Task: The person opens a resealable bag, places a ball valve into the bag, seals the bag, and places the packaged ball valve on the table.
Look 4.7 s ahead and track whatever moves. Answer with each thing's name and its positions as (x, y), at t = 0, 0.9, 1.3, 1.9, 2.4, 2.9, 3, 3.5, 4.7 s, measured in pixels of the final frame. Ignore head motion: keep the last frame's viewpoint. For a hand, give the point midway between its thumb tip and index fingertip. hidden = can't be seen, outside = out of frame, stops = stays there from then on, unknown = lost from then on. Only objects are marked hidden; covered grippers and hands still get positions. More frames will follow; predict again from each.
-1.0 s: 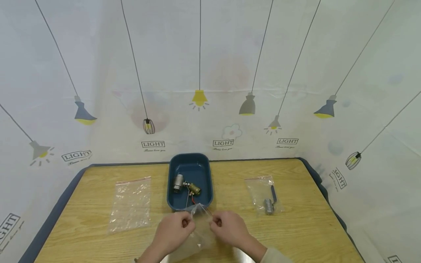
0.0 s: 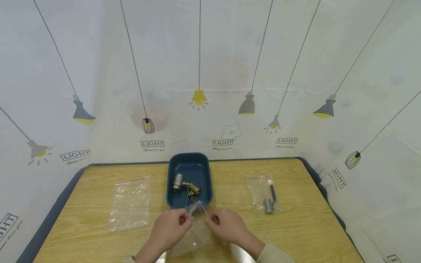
clear resealable plastic bag: (192, 232) (189, 232) (188, 231) (187, 231) (187, 231) (186, 231) (187, 231) (182, 230) (175, 229)
brass ball valve with red handle: (193, 189) (193, 189) (193, 189) (191, 191) (191, 191) (192, 185) (193, 182) (200, 179) (208, 217)
left hand: (193, 217) (190, 217) (190, 216) (190, 216) (191, 215) (189, 213) (188, 212) (191, 209) (191, 209)
right hand: (209, 219) (207, 187) (202, 183) (197, 186) (197, 187) (199, 183) (200, 180) (206, 176) (212, 213)

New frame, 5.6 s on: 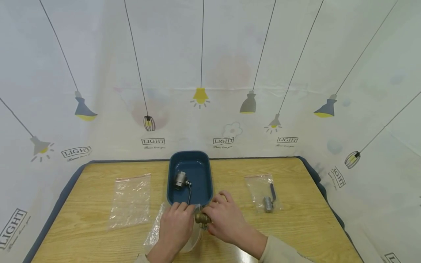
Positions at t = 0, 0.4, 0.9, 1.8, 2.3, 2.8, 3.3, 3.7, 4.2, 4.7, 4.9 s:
clear resealable plastic bag: (175, 227) (175, 229) (178, 228) (181, 229) (184, 229) (187, 230) (191, 230) (197, 229) (196, 230) stops
brass ball valve with red handle: (203, 219) (203, 217) (201, 219) (199, 221) (198, 222) (198, 227) (201, 230) (201, 223) (196, 226) stops
right hand: (208, 214) (208, 212) (207, 213) (203, 214) (201, 221) (202, 222) (202, 218) (207, 213) (205, 224) (200, 225) (198, 224)

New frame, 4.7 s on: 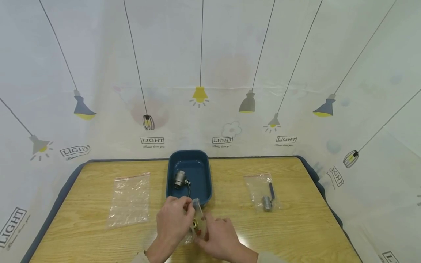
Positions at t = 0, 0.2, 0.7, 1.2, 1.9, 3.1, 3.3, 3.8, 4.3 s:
clear resealable plastic bag: (194, 229) (193, 230) (191, 232) (188, 231) (188, 230) (204, 217) stops
brass ball valve with red handle: (195, 225) (195, 225) (196, 225) (194, 227) (194, 232) (210, 224) stops
right hand: (199, 224) (197, 223) (206, 222) (208, 227) (215, 218) (223, 198) (223, 197) (222, 196) (212, 193)

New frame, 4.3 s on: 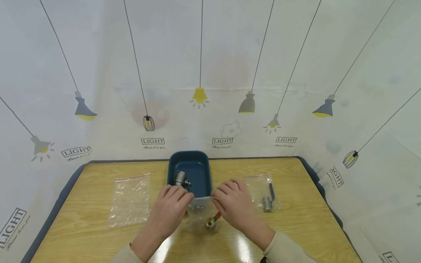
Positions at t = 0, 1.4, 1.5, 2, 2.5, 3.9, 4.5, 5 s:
right hand: (212, 194) (201, 194) (200, 194) (198, 194) (194, 194) (197, 193) (201, 194) (203, 196)

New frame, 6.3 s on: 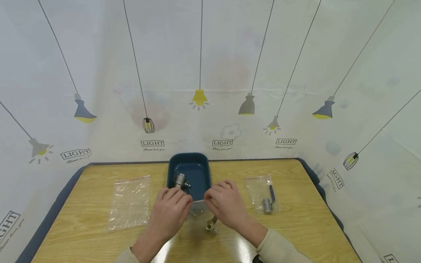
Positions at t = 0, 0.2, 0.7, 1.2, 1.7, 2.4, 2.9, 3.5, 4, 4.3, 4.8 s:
right hand: (206, 197) (208, 197) (211, 196) (214, 196) (215, 196) (218, 195) (220, 194) (224, 193) (225, 193) (226, 193) (211, 194)

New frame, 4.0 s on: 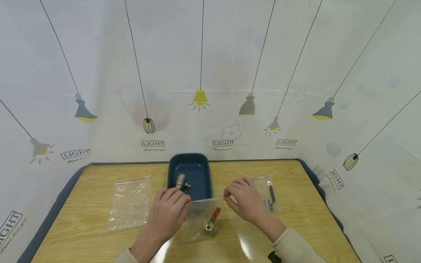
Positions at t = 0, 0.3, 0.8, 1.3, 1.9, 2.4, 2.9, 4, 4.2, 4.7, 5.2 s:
right hand: (225, 194) (226, 193) (211, 195) (190, 197) (190, 199) (195, 200) (204, 198) (223, 196) stops

